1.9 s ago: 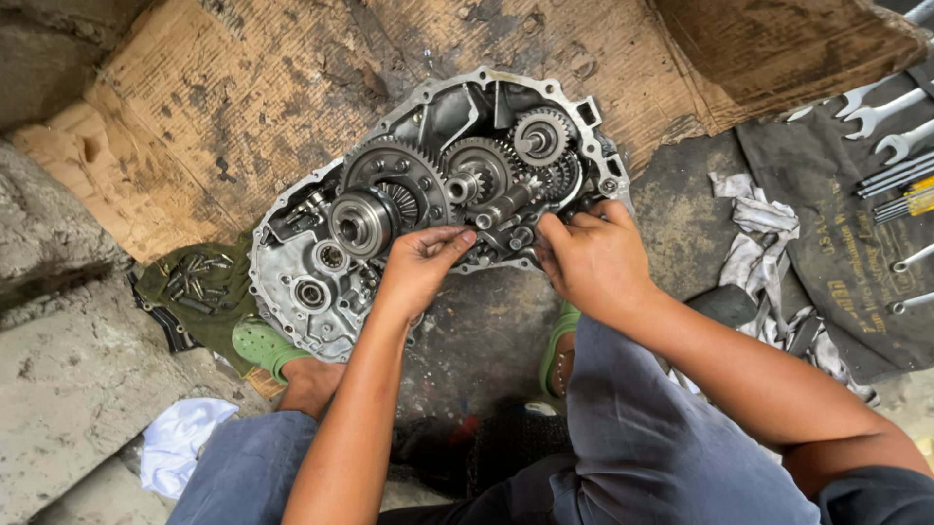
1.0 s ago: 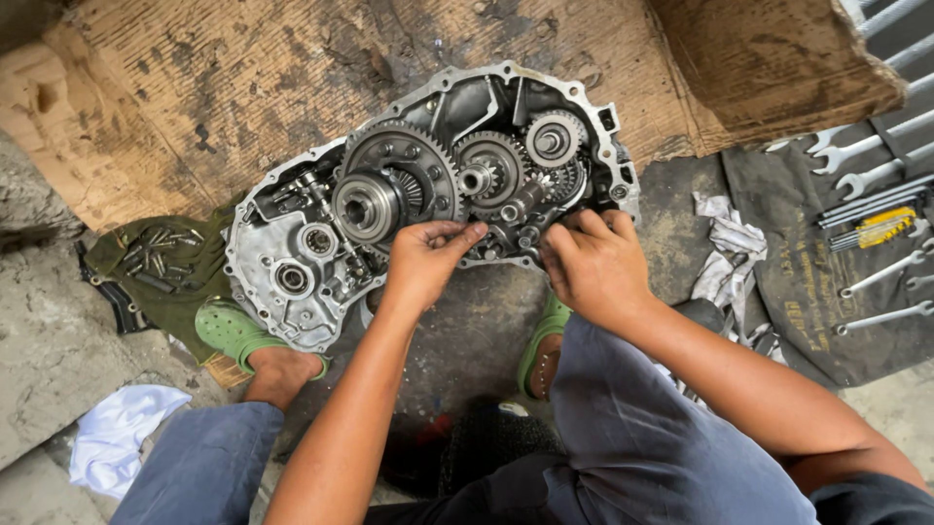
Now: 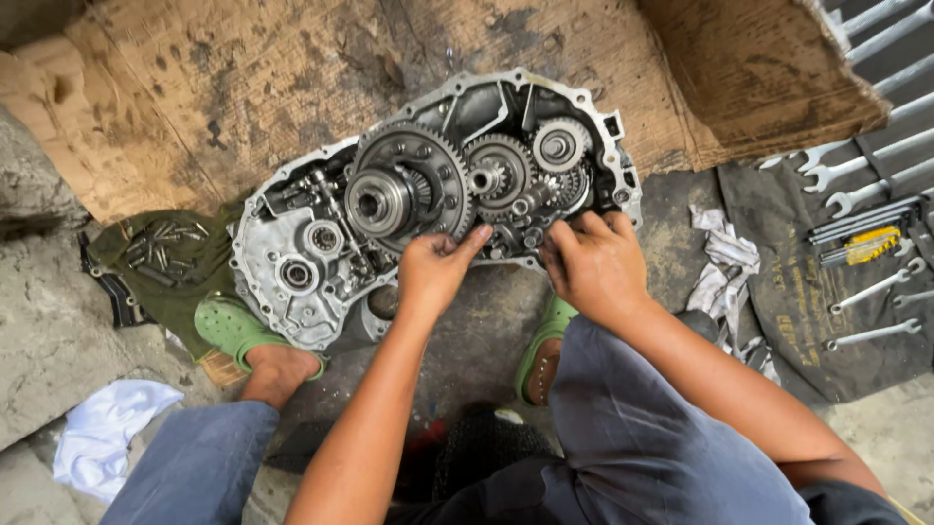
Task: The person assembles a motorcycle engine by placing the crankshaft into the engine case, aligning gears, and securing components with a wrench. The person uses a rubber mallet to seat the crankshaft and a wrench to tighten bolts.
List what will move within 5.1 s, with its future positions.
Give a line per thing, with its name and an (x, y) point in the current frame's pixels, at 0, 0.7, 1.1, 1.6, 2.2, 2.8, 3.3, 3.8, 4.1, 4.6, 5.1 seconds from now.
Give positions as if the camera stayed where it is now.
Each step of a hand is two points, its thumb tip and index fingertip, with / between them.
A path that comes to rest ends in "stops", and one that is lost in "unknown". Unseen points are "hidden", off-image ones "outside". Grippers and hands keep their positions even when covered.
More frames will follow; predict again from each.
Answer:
aluminium case half with gears: (493, 169) (485, 181) (484, 169) (542, 161) (531, 157) (524, 155) (525, 153) (523, 154) (526, 156) (529, 157) (538, 162)
left hand: (486, 235)/(453, 271) (329, 233)/(345, 231) (328, 182)/(370, 182) (375, 174)/(381, 177) (362, 175)/(376, 165) (478, 273)/(490, 280) (644, 240)/(632, 222) (636, 279)/(619, 224) (645, 277)/(637, 248) (546, 246)/(547, 212) (560, 251)/(565, 219)
right hand: (544, 249)/(557, 246) (587, 145)/(612, 91) (591, 139)/(615, 80) (668, 138)/(706, 87) (668, 136)/(700, 88) (657, 135)/(687, 84) (656, 132)/(686, 81) (656, 133)/(687, 82) (658, 134)/(689, 84) (661, 135)/(691, 85) (668, 137)/(694, 88)

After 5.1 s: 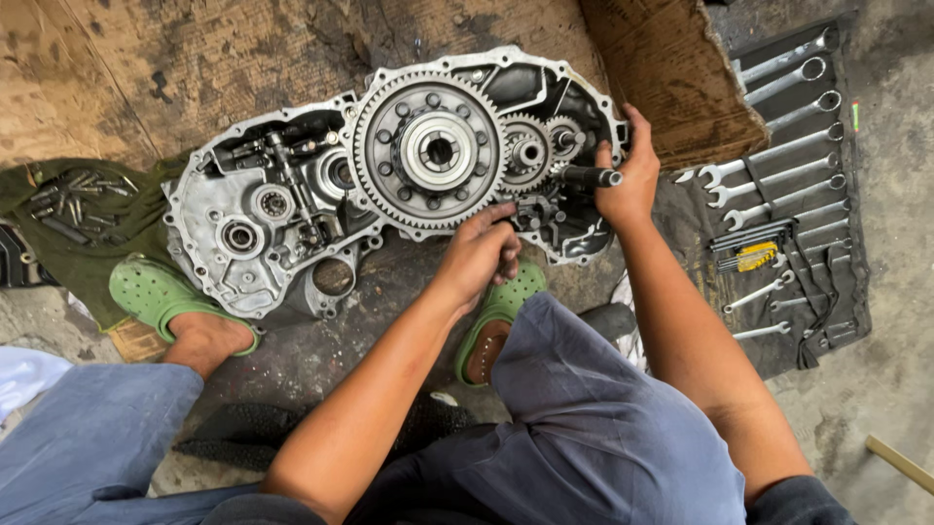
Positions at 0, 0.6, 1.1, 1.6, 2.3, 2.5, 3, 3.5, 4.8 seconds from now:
aluminium case half with gears: (493, 153) (497, 151) (496, 146) (480, 129) (486, 133) (490, 135) (498, 145) (506, 148) (509, 148)
small silver combination wrench: hidden hidden hidden hidden hidden hidden hidden (558, 255) (538, 196)
left hand: (508, 232)/(514, 206) (460, 228)/(474, 205) (359, 130)/(359, 136) (351, 79)/(337, 113) (348, 124)/(392, 114) (349, 127)/(385, 114) (360, 134)/(390, 146) (370, 128)/(382, 162) (368, 140)/(395, 154)
right hand: (606, 144)/(629, 104) (609, 145)/(632, 106) (607, 137)/(630, 97) (609, 123)/(643, 87) (588, 387)/(592, 376) (573, 365)/(575, 356) (803, 462)/(799, 450) (553, 258)/(556, 250) (542, 199)/(522, 215)

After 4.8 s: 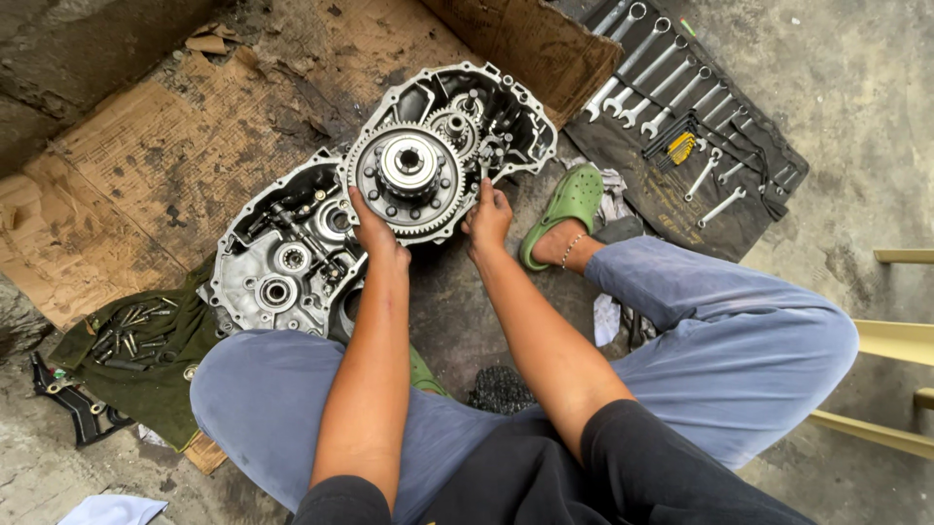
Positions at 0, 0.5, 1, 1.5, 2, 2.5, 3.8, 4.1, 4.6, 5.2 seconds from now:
aluminium case half with gears: (450, 149) (448, 150) (450, 149) (445, 148) (446, 149) (446, 146) (427, 171) (437, 167) (440, 151) (437, 152)
small silver combination wrench: (486, 169) (484, 181) (498, 187) (496, 170) (497, 174) (502, 197) (663, 229) stops
silver combination wrench: (722, 207) (722, 207) (722, 207) (722, 207) (722, 207) (722, 207) (727, 215) (744, 212) (687, 188) (496, 188)
left hand: (347, 179)/(369, 196) (345, 179)/(368, 198) (348, 180)/(359, 218) (346, 178)/(358, 219) (348, 180)/(362, 218) (348, 176)/(368, 184) (355, 195)/(374, 189) (353, 198)/(373, 183) (343, 181)/(363, 200) (347, 179)/(353, 201)
right hand: (486, 159)/(479, 178) (518, 170)/(487, 187) (498, 182)/(504, 184) (494, 169)/(500, 167) (500, 177)/(510, 174) (508, 201)/(513, 191) (701, 224)/(731, 228) (751, 214)/(738, 222) (707, 157)/(715, 123) (501, 205)/(507, 180)

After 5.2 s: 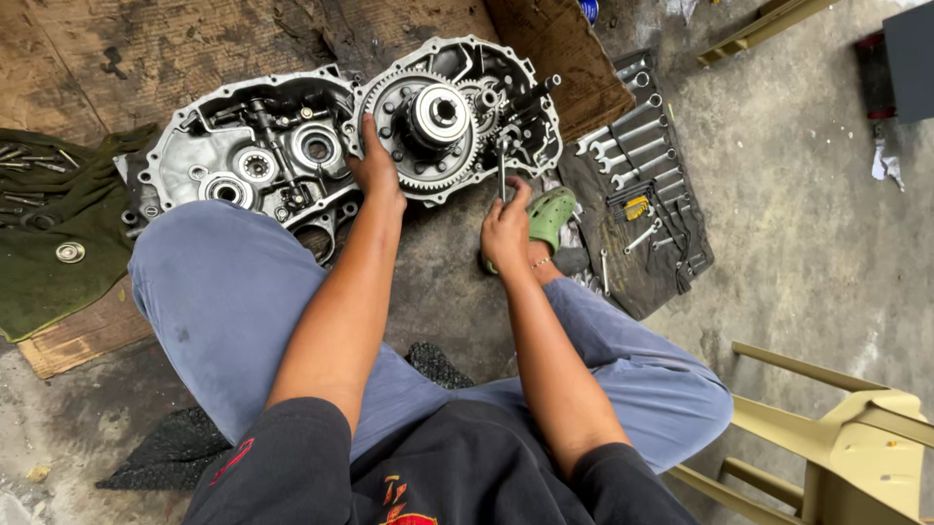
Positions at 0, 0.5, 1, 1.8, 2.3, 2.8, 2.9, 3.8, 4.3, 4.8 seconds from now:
silver combination wrench: (502, 175) (508, 174) (507, 169) (504, 165) (498, 166) (491, 161) (487, 162) (490, 156) (490, 156) (494, 143)
right hand: (499, 193)/(512, 172) (502, 195)/(517, 176) (507, 179)/(512, 172) (508, 168)/(505, 179) (496, 179)/(493, 171) (478, 171)/(475, 176) (477, 168)/(475, 170) (476, 159)/(484, 166) (484, 167)/(482, 174) (490, 158)/(483, 170)

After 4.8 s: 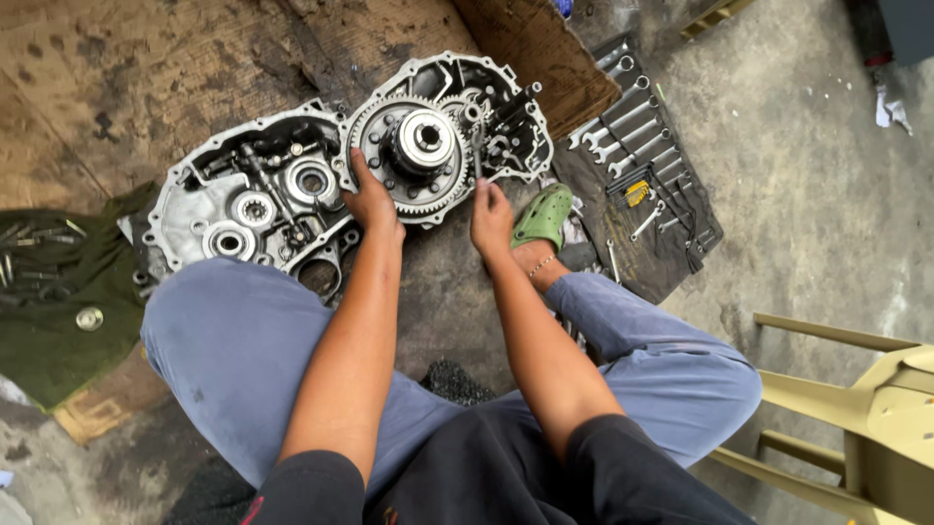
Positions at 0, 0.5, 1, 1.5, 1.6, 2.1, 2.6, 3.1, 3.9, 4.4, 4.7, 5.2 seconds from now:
silver combination wrench: (479, 157) (495, 185) (498, 178) (495, 176) (495, 176) (497, 175) (512, 174) (517, 158) (521, 152) (502, 168) stops
left hand: (351, 145)/(350, 161) (352, 144)/(347, 161) (357, 147)/(345, 164) (360, 148)/(354, 170) (358, 146)/(352, 167) (359, 147)/(353, 163) (359, 148)/(350, 170) (359, 149)/(350, 178) (372, 151)/(357, 186) (365, 161)/(351, 185) (363, 164)/(354, 176) (360, 158)/(349, 173)
right hand: (477, 172)/(473, 184) (488, 195)/(484, 187) (496, 196)/(500, 186) (494, 194)/(493, 187) (494, 190)/(492, 186) (501, 185)/(498, 193) (518, 189)/(519, 186) (532, 161)/(528, 152) (527, 171)/(538, 169) (498, 174)/(503, 179) (496, 175)/(501, 181) (506, 176)/(514, 175)

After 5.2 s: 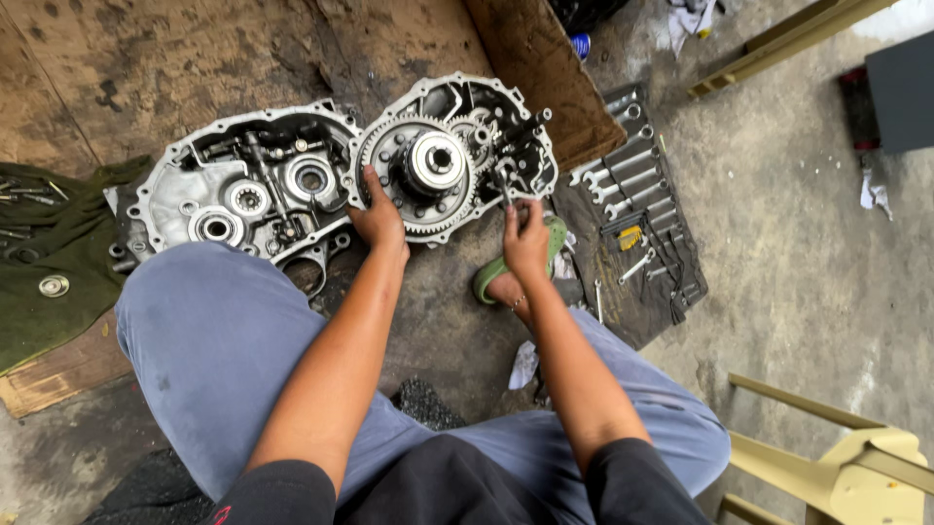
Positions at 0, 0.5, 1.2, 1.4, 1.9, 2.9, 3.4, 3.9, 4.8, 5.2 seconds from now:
silver combination wrench: (506, 193) (493, 197) (493, 194) (494, 196) (490, 196) (516, 185) (527, 184) (522, 178) (514, 230) (513, 188)
left hand: (366, 166)/(352, 178) (361, 173)/(352, 183) (357, 167)/(352, 173) (360, 169)/(352, 177) (363, 171)/(352, 178) (371, 167)/(353, 187) (374, 168)/(357, 187) (369, 169)/(357, 184) (363, 193)/(352, 208) (366, 173)/(357, 179)
right hand: (508, 204)/(516, 204) (497, 204)/(503, 208) (492, 199)/(499, 200) (497, 208)/(504, 209) (487, 202)/(495, 206) (520, 196)/(531, 195) (534, 191)/(543, 185) (531, 188)/(539, 182) (509, 237)/(517, 233) (520, 199)/(528, 198)

